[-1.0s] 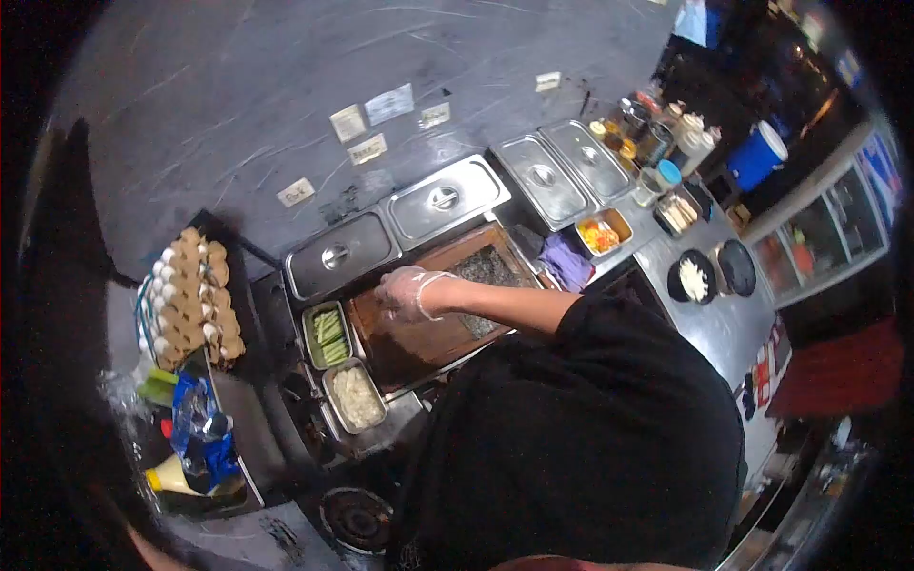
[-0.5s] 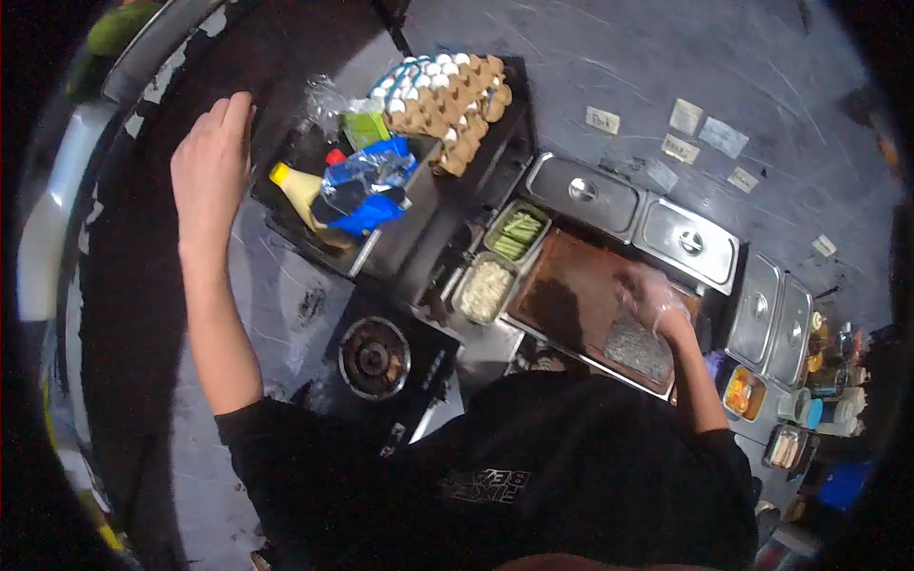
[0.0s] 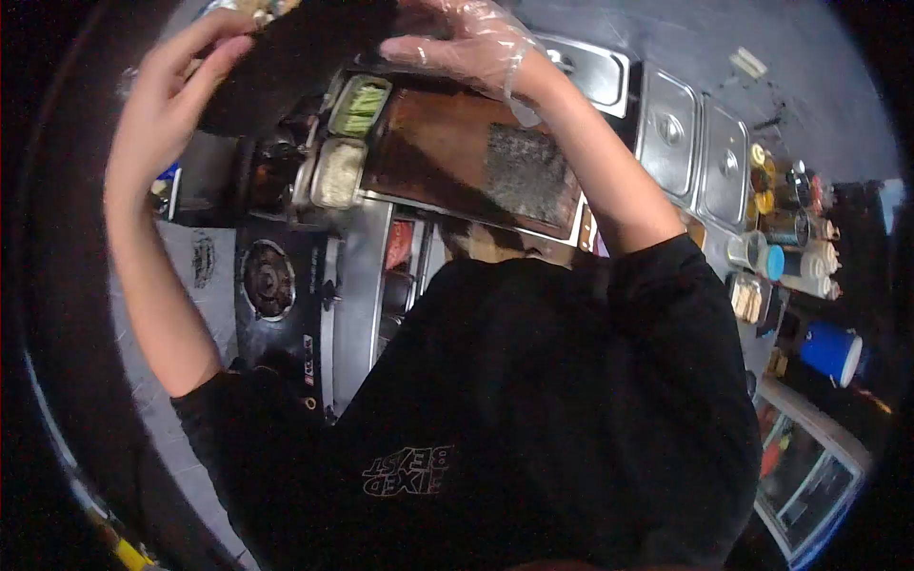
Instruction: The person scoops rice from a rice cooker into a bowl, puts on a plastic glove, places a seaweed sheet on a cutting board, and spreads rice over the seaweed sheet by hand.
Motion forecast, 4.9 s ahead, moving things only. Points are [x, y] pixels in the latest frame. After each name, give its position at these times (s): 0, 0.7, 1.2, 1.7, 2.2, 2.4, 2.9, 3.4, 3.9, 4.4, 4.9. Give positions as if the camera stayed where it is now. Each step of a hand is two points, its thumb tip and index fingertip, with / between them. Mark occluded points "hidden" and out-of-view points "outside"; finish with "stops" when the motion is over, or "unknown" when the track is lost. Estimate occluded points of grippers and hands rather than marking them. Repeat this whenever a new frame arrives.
dark seaweed sheet: [297, 60] [538, 185] [534, 174] [533, 173] [528, 168] stops
black plate of rice: [700, 362] [700, 362] [700, 362] [700, 362] [700, 362] [700, 362] [700, 362] [701, 363] [666, 310] [431, 134] [427, 136]
left hand: [239, 45]/[242, 36] [474, 192]/[471, 171] [477, 182]/[476, 162] [476, 180]/[478, 165] [476, 179]/[479, 166] [479, 180]/[480, 165] [484, 182]/[485, 165] [569, 234]/[566, 229] [569, 239]/[570, 234] [397, 138]/[390, 137] [389, 139]/[385, 141]
right hand: [394, 53]/outside [579, 170]/[581, 171] [575, 165]/[579, 167] [571, 169]/[577, 174] [563, 163]/[575, 166] [560, 171]/[574, 165] [624, 281]/[629, 282] [680, 378]/[676, 373] [672, 346]/[661, 347] [453, 147]/[465, 124] [421, 152]/[427, 126]

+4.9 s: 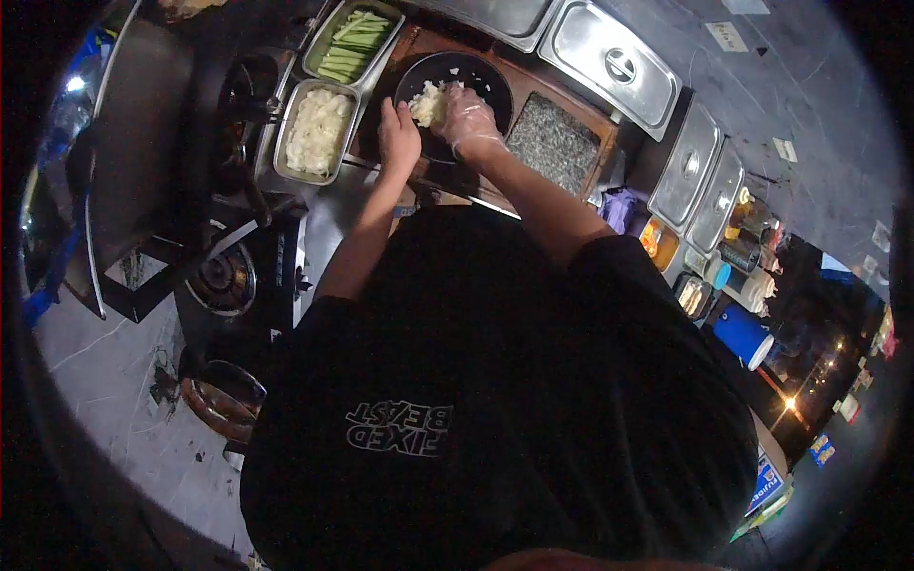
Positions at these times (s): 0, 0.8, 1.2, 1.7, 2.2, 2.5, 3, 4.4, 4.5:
black plate of rice: [451, 106] [452, 106] [452, 107] [444, 109] [444, 109] [445, 105] [453, 100] [426, 86] [425, 87]
clump of white rice: hidden hidden [464, 111] [549, 137] [550, 144] [550, 148] stops
left hand: [402, 102]/[387, 97] [402, 103]/[385, 98] [396, 111]/[387, 106] [439, 195]/[442, 183] [437, 200]/[437, 190] [400, 130]/[390, 130] [404, 111]/[393, 115] [397, 137]/[398, 137] [404, 143]/[402, 141]
right hand: [439, 123]/[450, 89] [443, 132]/[437, 102] [462, 83]/[447, 89] [533, 144]/[532, 127] [540, 162]/[531, 137] [520, 158]/[527, 118] [434, 129]/[438, 114] [556, 158]/[559, 151] [556, 160]/[557, 149]

